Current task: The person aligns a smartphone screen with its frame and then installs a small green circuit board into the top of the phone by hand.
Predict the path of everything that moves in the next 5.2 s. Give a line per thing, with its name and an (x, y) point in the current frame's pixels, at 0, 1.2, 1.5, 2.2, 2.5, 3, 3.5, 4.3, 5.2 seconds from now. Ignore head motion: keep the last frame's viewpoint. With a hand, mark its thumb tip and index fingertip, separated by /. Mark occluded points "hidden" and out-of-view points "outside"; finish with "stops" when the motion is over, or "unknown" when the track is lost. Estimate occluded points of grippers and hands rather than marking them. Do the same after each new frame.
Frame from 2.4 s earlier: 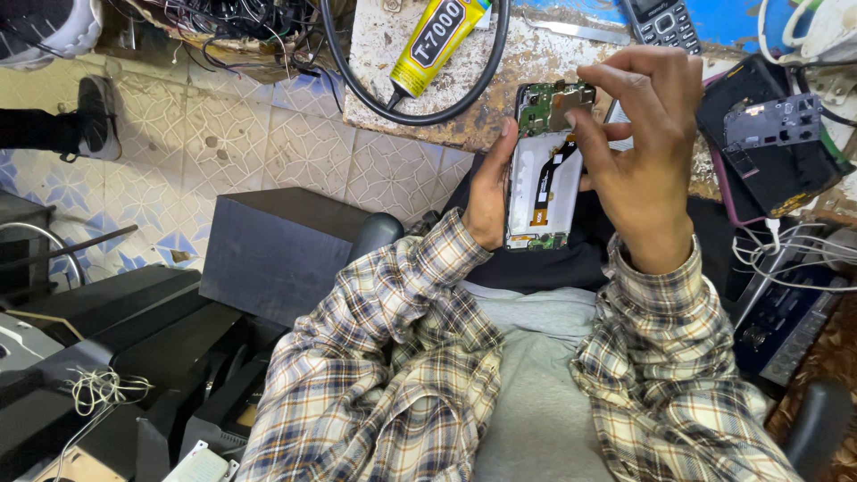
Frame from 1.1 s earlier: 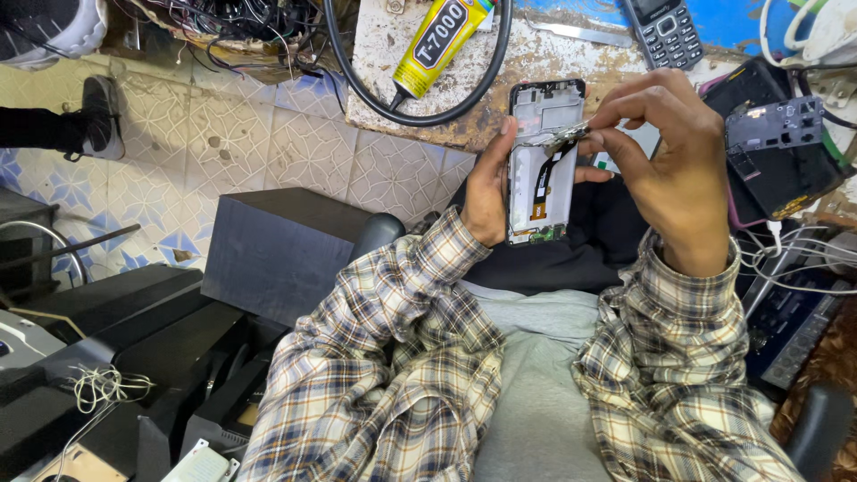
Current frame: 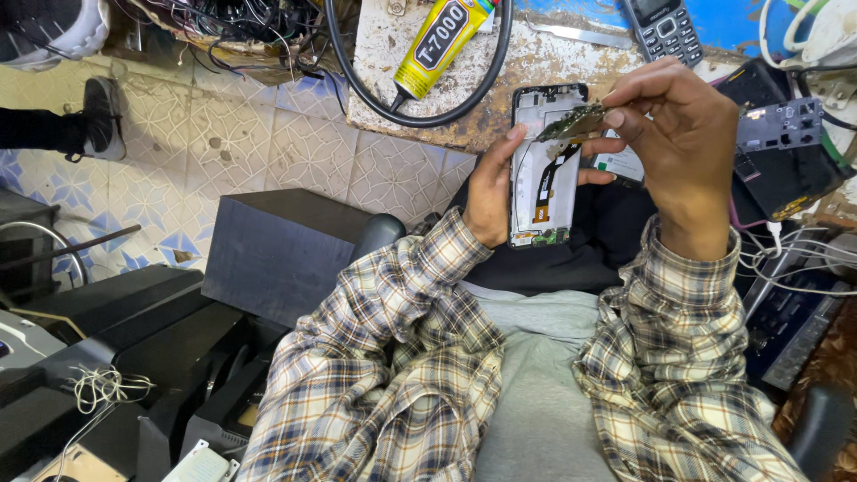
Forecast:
left hand: (520, 126)/(592, 117) (509, 124)/(595, 114) (509, 125)/(595, 116) (514, 124)/(588, 112) (517, 122)/(592, 118) (517, 120)/(596, 120) (519, 121)/(598, 123) (516, 121)/(586, 122) (514, 124)/(576, 124)
right hand: (606, 107)/(614, 99) (604, 98)/(601, 95) (603, 96)/(597, 93) (592, 96)/(592, 94) (595, 93)/(592, 96) (609, 96)/(599, 100) (607, 101)/(598, 106) (596, 98)/(593, 97) (590, 103)/(589, 98)

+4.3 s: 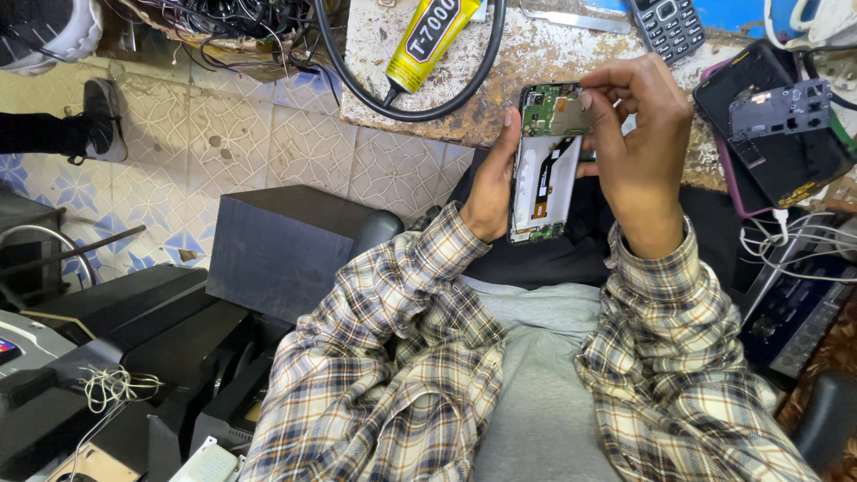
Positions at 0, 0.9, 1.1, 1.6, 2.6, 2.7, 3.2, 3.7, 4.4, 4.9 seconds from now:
small green circuit board: (556, 111) (552, 113) (551, 114) (537, 128) (532, 125) (527, 120) (528, 123) (540, 133) stops
left hand: (511, 112)/(583, 111) (509, 115)/(573, 113) (508, 116)/(573, 112) (552, 137)/(565, 122) (545, 133)/(557, 124) (540, 127)/(553, 129) (543, 125)/(562, 122) (554, 136)/(565, 130) (555, 139)/(552, 153) (558, 133)/(566, 137)
right hand: (591, 87)/(588, 85) (586, 91)/(584, 86) (585, 96)/(583, 89) (566, 103)/(567, 100) (555, 112)/(540, 99) (552, 112)/(528, 97) (583, 100)/(564, 85) (559, 113)/(553, 94) (554, 110)/(550, 109) (564, 106)/(544, 99)

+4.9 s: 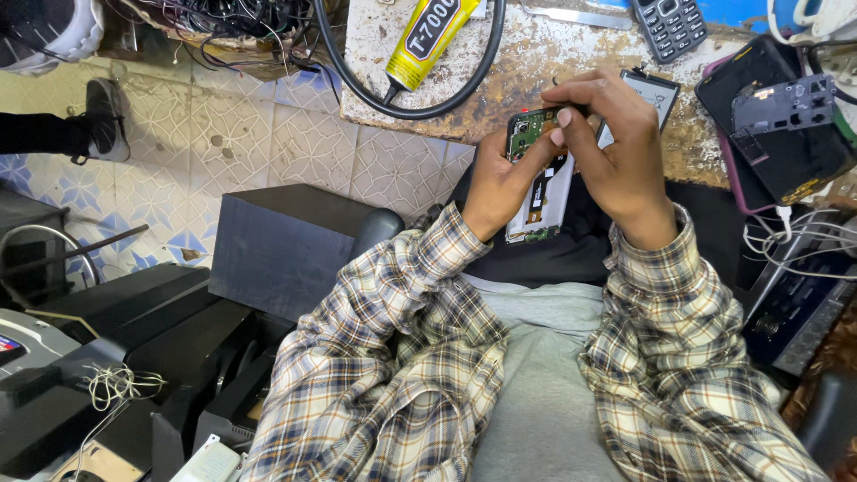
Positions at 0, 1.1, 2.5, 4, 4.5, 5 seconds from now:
small green circuit board: (542, 131) (547, 134) (530, 116) (550, 124) stops
left hand: (559, 132)/(567, 135) (557, 140)/(564, 144) (536, 121)/(570, 106) (571, 148)/(586, 120) stops
right hand: (564, 104)/(545, 97) (566, 114)/(557, 103) (589, 134)/(595, 136) (593, 144)/(611, 124) (579, 141)/(581, 144) (577, 133)/(577, 141)

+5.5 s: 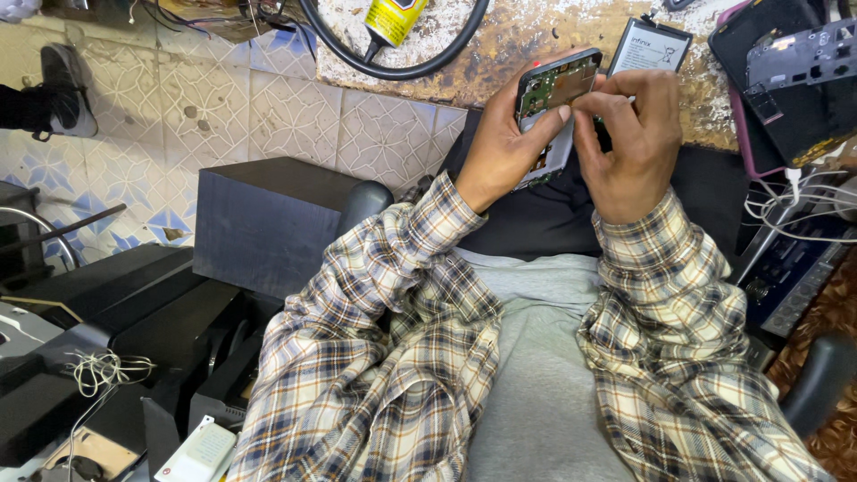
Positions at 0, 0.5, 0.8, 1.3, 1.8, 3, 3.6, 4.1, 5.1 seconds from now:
opened smartphone frame: (550, 126) (555, 130) (559, 132) (562, 133) (560, 131) (560, 132) (554, 128) (552, 116) (570, 126)
small green circuit board: (557, 87) (561, 88) (563, 89) (567, 90) (567, 94) (566, 90) (556, 83) (553, 77) (575, 96)
left hand: (572, 103)/(579, 64) (580, 103)/(583, 56) (580, 101)/(584, 53) (577, 107)/(585, 49) (576, 108)/(580, 47) (572, 107)/(576, 47) (564, 102)/(568, 41) (561, 98)/(563, 31) (582, 117)/(605, 46)
right hand: (582, 92)/(584, 102) (585, 95)/(607, 99) (584, 108)/(607, 58) (593, 107)/(606, 61) (591, 106)/(598, 67) (591, 106)/(597, 67) (570, 122)/(610, 52) (552, 131)/(569, 79) (586, 118)/(594, 91)

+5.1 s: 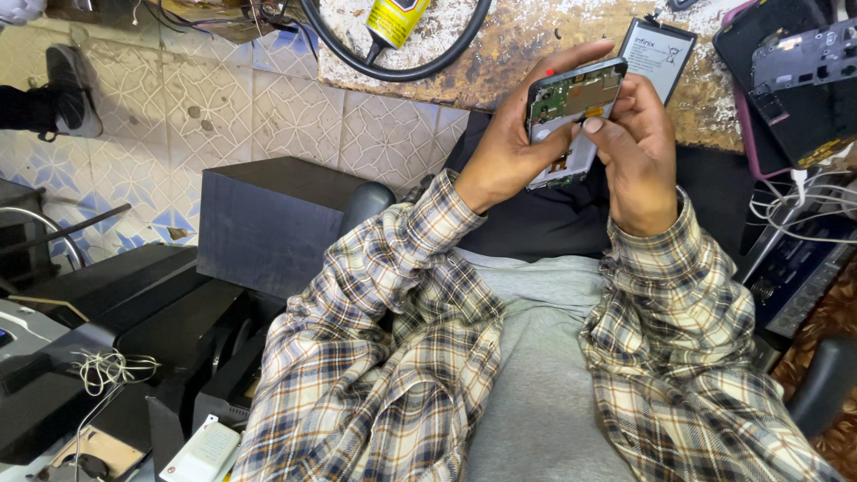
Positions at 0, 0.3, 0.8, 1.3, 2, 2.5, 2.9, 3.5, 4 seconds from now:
left hand: (582, 118)/(606, 47) (580, 114)/(591, 53) (580, 114)/(593, 51) (586, 111)/(591, 45) (575, 119)/(595, 54) (573, 119)/(589, 60) (578, 116)/(584, 60) (577, 112)/(569, 75) (575, 113)/(583, 65)
right hand: (586, 118)/(595, 91) (581, 120)/(593, 103) (582, 118)/(591, 100) (583, 113)/(587, 91) (588, 109)/(598, 109) (589, 110)/(594, 107) (587, 110)/(600, 76) (584, 109)/(594, 84) (582, 110)/(596, 86)

